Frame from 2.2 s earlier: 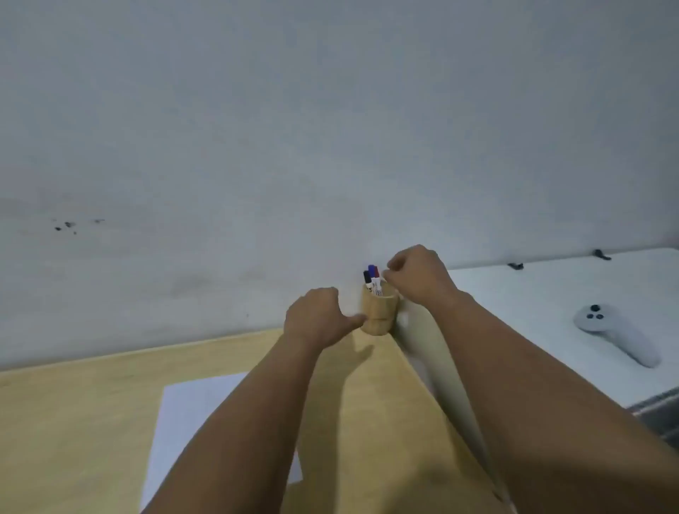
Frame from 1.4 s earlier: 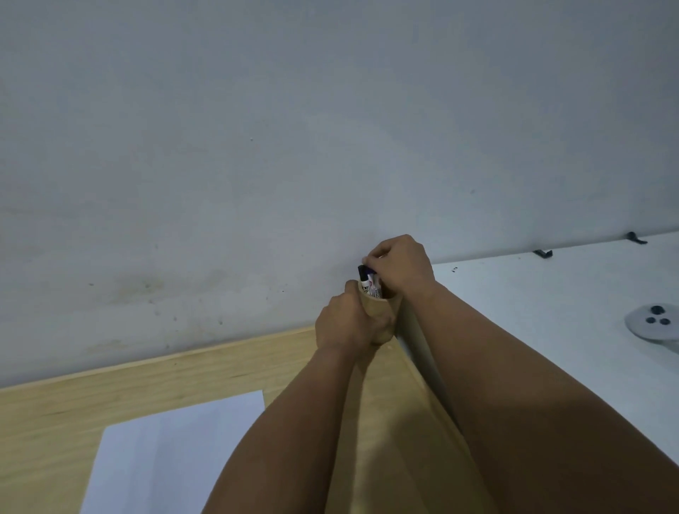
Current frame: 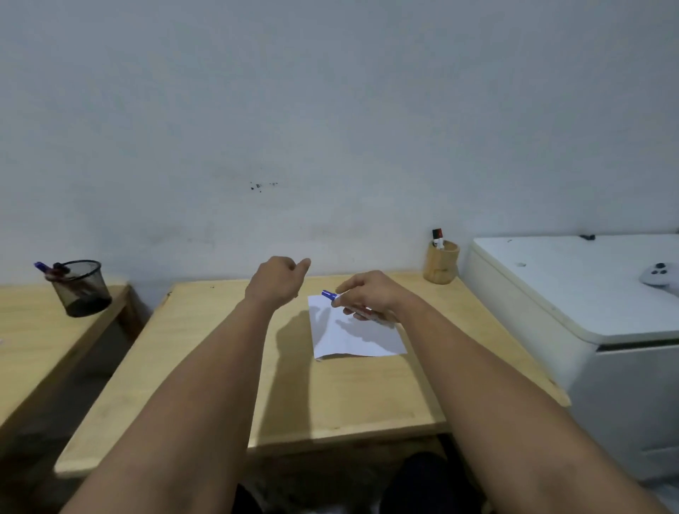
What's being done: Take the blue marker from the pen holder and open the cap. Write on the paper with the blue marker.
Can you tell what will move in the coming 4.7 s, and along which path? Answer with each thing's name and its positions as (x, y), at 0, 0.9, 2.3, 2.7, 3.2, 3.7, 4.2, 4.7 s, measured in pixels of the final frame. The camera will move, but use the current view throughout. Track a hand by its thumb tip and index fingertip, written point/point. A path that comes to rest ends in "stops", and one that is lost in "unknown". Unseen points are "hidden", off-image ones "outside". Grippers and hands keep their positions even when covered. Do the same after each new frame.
blue marker: (354, 308) (335, 283) (344, 289) (342, 288) (333, 292) (332, 288) (329, 288) (326, 288)
blue marker cap: (329, 295) (270, 258) (286, 305) stops
left hand: (306, 259)/(298, 285) (265, 241)/(263, 262) (320, 340)/(309, 330) (320, 350)/(312, 321) (313, 354)/(296, 319) stops
right hand: (338, 308)/(339, 299) (326, 282)/(329, 282) (328, 284)/(323, 292) (326, 284)/(322, 285) (317, 289)/(315, 294) (317, 290)/(319, 297) (312, 292)/(313, 300) (312, 293)/(311, 301)

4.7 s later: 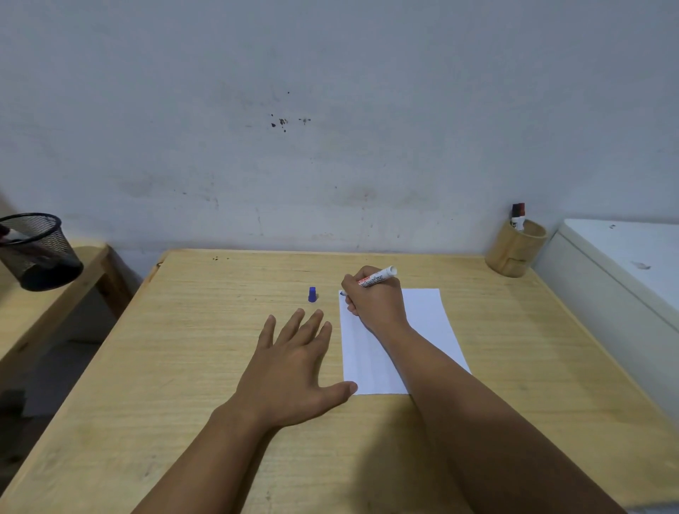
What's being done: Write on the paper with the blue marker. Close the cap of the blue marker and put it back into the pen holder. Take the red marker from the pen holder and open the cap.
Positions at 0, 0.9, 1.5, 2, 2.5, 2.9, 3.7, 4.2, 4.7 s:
blue marker: (371, 280) (403, 259) (396, 285) (463, 286) (634, 204) (563, 206) (522, 228) stops
blue marker cap: (312, 294) (313, 295) (358, 252) (441, 260) (633, 169) (574, 177) (523, 216) stops
red marker: (521, 223) (521, 223) (521, 223) (521, 223) (521, 223) (521, 223) (531, 219) (561, 209) (416, 310)
red marker cap: (522, 210) (522, 210) (522, 210) (522, 210) (522, 210) (522, 210) (537, 196) (558, 160) hidden
left hand: (353, 380)/(329, 317) (319, 294)/(317, 283) (358, 239)/(357, 244) (438, 250)/(434, 257) (541, 242)/(511, 223) (553, 253)/(506, 223) (540, 253)/(516, 228) (483, 202)/(470, 222) (384, 244)/(373, 282)
right hand: (349, 283)/(349, 296) (364, 255)/(372, 261) (387, 286)/(386, 262) (440, 278)/(440, 265) (609, 198)/(613, 186) (549, 193)/(558, 189) (532, 207)/(533, 197) (559, 173)/(550, 162) (384, 286)/(379, 286)

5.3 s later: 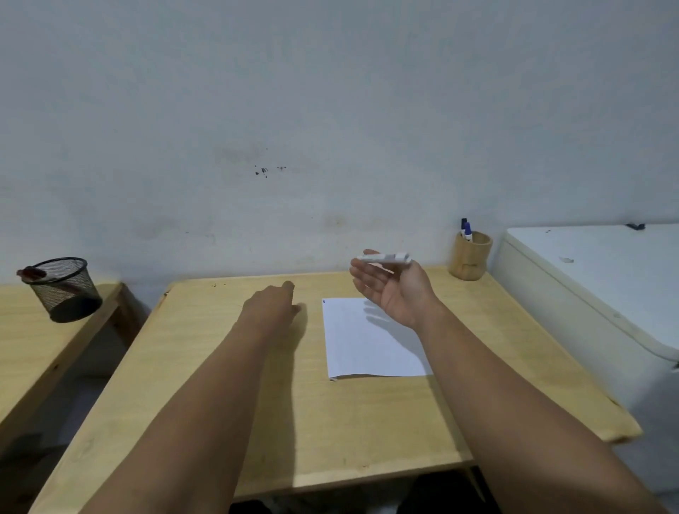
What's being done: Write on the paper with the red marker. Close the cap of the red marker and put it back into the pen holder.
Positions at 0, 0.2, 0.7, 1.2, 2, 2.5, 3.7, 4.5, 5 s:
red marker: (382, 259) (386, 262) (373, 268) (354, 289) (347, 292) (345, 292) (347, 287) (438, 257) (497, 213)
red marker cap: hidden hidden hidden (292, 309) (292, 309) (292, 309) (315, 265) (421, 242) (505, 191)
left hand: (295, 303)/(281, 299) (293, 304)/(286, 305) (336, 345)/(324, 311) (335, 370)/(316, 323) (335, 373)/(307, 324) (335, 372)/(307, 323) (310, 259)/(315, 262) (413, 227)/(420, 247) (482, 253)/(452, 235)
right hand: (376, 269)/(363, 258) (366, 263)/(362, 259) (355, 270)/(348, 274) (330, 289)/(332, 296) (328, 297)/(330, 308) (327, 299)/(330, 310) (344, 290)/(343, 274) (430, 266)/(428, 253) (491, 206)/(501, 203)

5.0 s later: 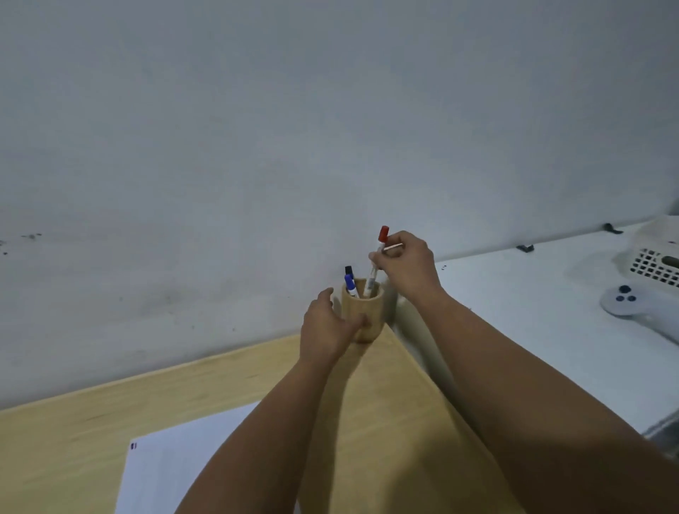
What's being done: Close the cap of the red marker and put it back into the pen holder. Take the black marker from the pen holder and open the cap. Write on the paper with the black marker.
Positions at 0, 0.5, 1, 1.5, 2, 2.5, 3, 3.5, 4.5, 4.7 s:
red marker: (376, 264) (375, 274) (374, 283) (374, 292) stops
red marker cap: (383, 233) (382, 251) (380, 268) (379, 284) stops
black marker: hidden hidden (362, 291) (351, 252) (240, 245) (111, 336) (91, 445) (226, 414) (207, 388) (185, 394)
black marker cap: (348, 270) (354, 276) (359, 281) (321, 256) (239, 201) (94, 255) hidden hidden (86, 456) (86, 456)
left hand: (369, 313)/(334, 290) (375, 317)/(348, 292) (376, 317)/(348, 291) (339, 286)/(321, 275) (251, 282)/(250, 285) (89, 390)/(106, 374) outside (47, 405)/(27, 422) outside/(97, 503) outside/(90, 500)
right hand: (371, 252)/(382, 247) (341, 273)/(344, 279) (350, 273)/(362, 270) (350, 225)/(350, 215) (242, 241)/(247, 240) (99, 322)/(118, 324) (32, 447)/(34, 449) (221, 398)/(210, 393) (173, 389)/(162, 405) (143, 410)/(137, 421)

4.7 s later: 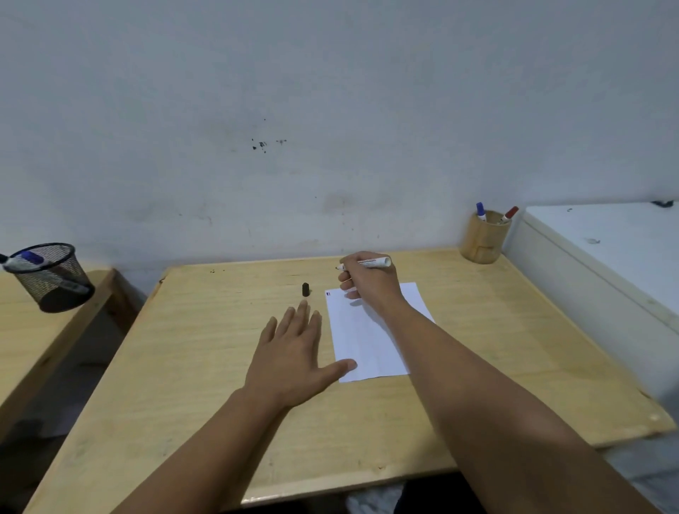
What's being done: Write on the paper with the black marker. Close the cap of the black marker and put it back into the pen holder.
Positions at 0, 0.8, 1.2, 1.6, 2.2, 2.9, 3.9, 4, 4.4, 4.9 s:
black marker: (366, 264) (363, 276) (359, 276) (358, 277) (369, 268) (371, 272) (439, 266) (457, 251) (540, 169) hidden
black marker cap: (306, 289) (306, 289) (306, 289) (306, 289) (306, 289) (318, 267) (423, 250) (441, 233) (554, 136) hidden
left hand: (351, 359)/(316, 310) (351, 358)/(315, 310) (351, 359)/(315, 310) (351, 359)/(315, 310) (335, 319)/(310, 296) (309, 264)/(318, 266) (416, 245)/(420, 244) (431, 238)/(432, 221) (492, 235)/(464, 209) (499, 242)/(481, 222)
right hand: (347, 265)/(340, 272) (341, 280)/(348, 296) (339, 283)/(343, 295) (338, 284)/(343, 297) (334, 260)/(347, 278) (369, 274)/(373, 263) (433, 272)/(434, 265) (455, 255)/(453, 241) (544, 156)/(552, 153) (495, 203)/(500, 191)

